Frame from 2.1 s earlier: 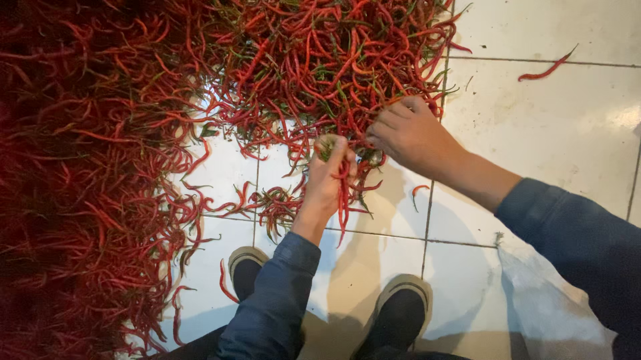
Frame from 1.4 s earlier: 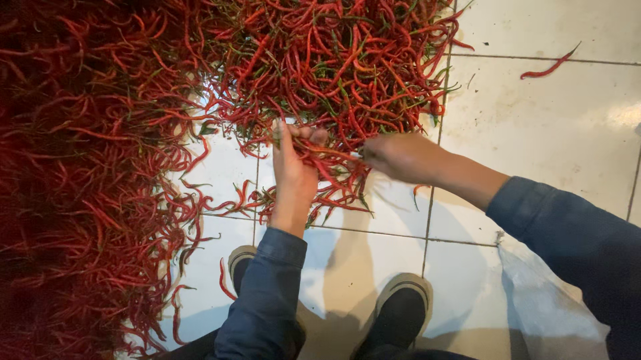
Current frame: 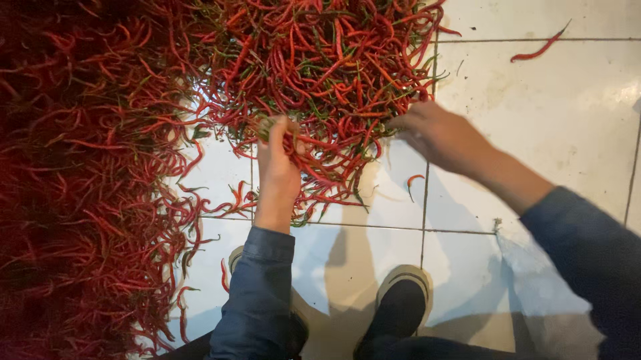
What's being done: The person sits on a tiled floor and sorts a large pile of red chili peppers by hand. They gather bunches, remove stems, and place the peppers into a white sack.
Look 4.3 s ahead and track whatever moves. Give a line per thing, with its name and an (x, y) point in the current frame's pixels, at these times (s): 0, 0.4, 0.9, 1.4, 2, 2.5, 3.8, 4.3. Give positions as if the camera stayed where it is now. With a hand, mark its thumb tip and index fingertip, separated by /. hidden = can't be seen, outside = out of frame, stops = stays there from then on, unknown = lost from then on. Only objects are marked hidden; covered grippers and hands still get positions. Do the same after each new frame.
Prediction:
bunch of red chili peppers: (302, 155) (338, 180) (322, 170) (312, 169) (332, 167) (307, 172) (290, 165) (322, 183)
left hand: (279, 123)/(284, 125) (343, 155)/(343, 155) (295, 139)/(311, 152) (284, 138)/(295, 153) (308, 124)/(315, 142) (309, 137)/(307, 144) (263, 131)/(271, 134) (331, 152)/(333, 149)
right hand: (402, 140)/(394, 125) (374, 167)/(373, 157) (379, 163)/(374, 159) (374, 140)/(373, 132) (595, 85)/(592, 78) (410, 129)/(409, 121) (358, 183)/(356, 178) (368, 160)/(365, 153)

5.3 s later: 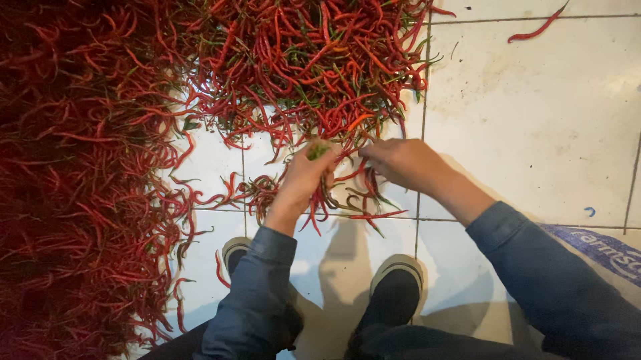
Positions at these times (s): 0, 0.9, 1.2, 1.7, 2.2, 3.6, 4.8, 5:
bunch of red chili peppers: (320, 178) (319, 159) (304, 158) (331, 171) (361, 184) (344, 170) (350, 175) (337, 164)
left hand: (335, 149)/(335, 150) (308, 124)/(314, 130) (287, 126)/(290, 126) (342, 135)/(342, 128) (383, 156)/(381, 145) (335, 133)/(348, 137) (347, 140)/(359, 143) (318, 132)/(333, 141)
right hand: (371, 165)/(364, 155) (356, 157)/(355, 148) (398, 114)/(408, 98) (424, 95)/(422, 83) (399, 116)/(394, 109) (371, 153)/(367, 150) (359, 154)/(365, 155) (359, 160)/(360, 159)

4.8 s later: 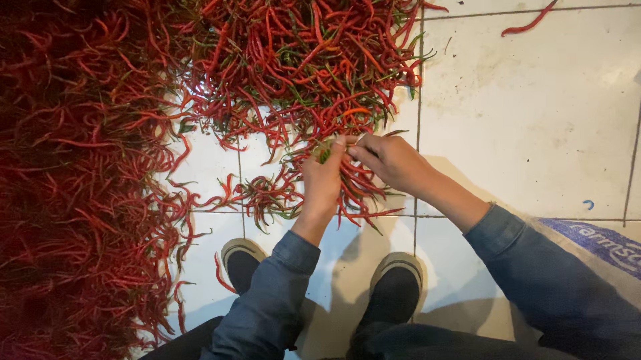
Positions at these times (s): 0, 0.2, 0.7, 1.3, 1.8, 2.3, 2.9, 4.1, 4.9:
bunch of red chili peppers: (345, 174) (331, 163) (311, 166) (336, 161) (305, 156) (335, 171) (307, 152) (346, 166) (303, 163)
left hand: (340, 139)/(352, 142) (311, 132)/(326, 141) (302, 134)/(306, 142) (332, 126)/(336, 126) (278, 122)/(287, 122) (340, 141)/(335, 136) (286, 116)/(301, 128) (339, 132)/(349, 124) (273, 124)/(285, 142)
right hand: (352, 153)/(358, 154) (352, 159)/(354, 158) (346, 130)/(342, 113) (349, 141)/(355, 134) (366, 165)/(372, 154) (363, 144)/(371, 131) (345, 145)/(348, 146) (357, 137)/(363, 141) (350, 62)/(358, 52)

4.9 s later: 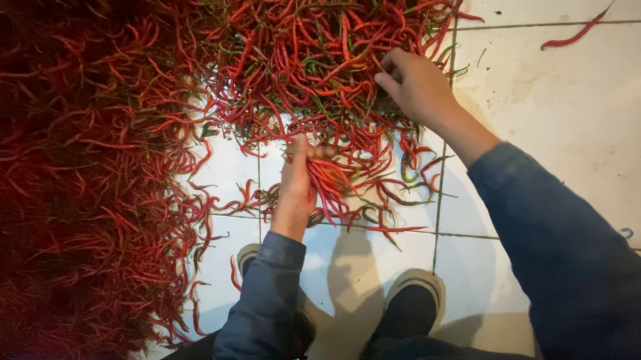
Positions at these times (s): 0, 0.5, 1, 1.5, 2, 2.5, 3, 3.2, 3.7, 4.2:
bunch of red chili peppers: (324, 178) (362, 182) (337, 181) (342, 185) (375, 174) (413, 173) outside outside hidden hidden
left hand: (297, 138)/(308, 156) (365, 150)/(369, 142) (337, 147)/(340, 140) (344, 152)/(347, 144) (365, 131)/(375, 133) (429, 128)/(430, 128) (466, 150)/(466, 144) (429, 138)/(433, 130) (511, 77)/(503, 78) (457, 92)/(452, 92)
right hand: (380, 77)/(388, 67) (393, 99)/(397, 92) (394, 86)/(395, 82) (385, 108)/(392, 102) (408, 163)/(412, 169) (416, 160)/(418, 132) outside outside outside outside

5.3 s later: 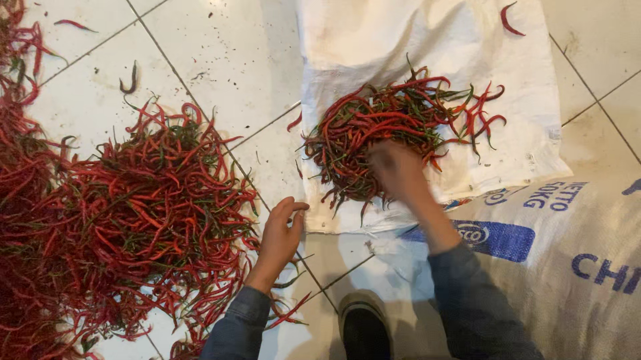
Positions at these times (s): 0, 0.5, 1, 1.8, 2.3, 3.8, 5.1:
small bunch of red and dark chili peppers: hidden hidden hidden (307, 205) (268, 210) (281, 199) (316, 173)
left hand: (302, 214)/(306, 205) (318, 207)/(324, 202) (346, 204)/(343, 173) (304, 186)/(324, 178) (261, 192)/(268, 192) (271, 179)/(278, 181) (337, 161)/(333, 150)
right hand: (373, 162)/(372, 151) (404, 134)/(406, 118) (351, 203)/(347, 192) (337, 204)/(321, 196) (341, 108)/(333, 99) (447, 116)/(452, 113) (359, 152)/(353, 149)

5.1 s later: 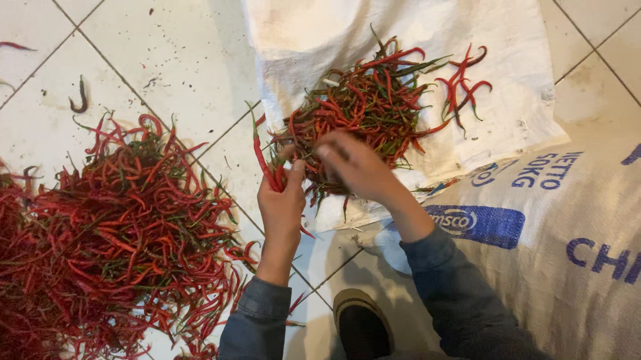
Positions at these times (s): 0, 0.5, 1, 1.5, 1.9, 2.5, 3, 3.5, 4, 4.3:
small bunch of red and dark chili peppers: (278, 180) (258, 183) (289, 176) (282, 175) (244, 218) (241, 198) (264, 195) (272, 172) (255, 188) (265, 198)
small cluster of bright red chili peppers: (462, 86) (462, 86) (462, 86) (462, 86) (462, 86) (462, 86) (462, 86) (462, 86) (466, 75) (497, 48)
left hand: (298, 164)/(295, 151) (249, 159)/(265, 170) (301, 158)/(312, 160) (279, 152)/(292, 159) (235, 191)/(243, 206) (226, 175)/(249, 180) (258, 172)/(267, 180) (258, 147)/(275, 157) (231, 164)/(250, 181) (254, 172)/(263, 186)
right hand: (322, 151)/(317, 148) (385, 88)/(400, 89) (367, 115)/(365, 114) (312, 177)/(311, 164) (260, 161)/(249, 151) (280, 172)/(280, 166) (389, 61)/(395, 54) (312, 166)/(316, 159) (452, 89)/(476, 86) (472, 70)/(487, 59)

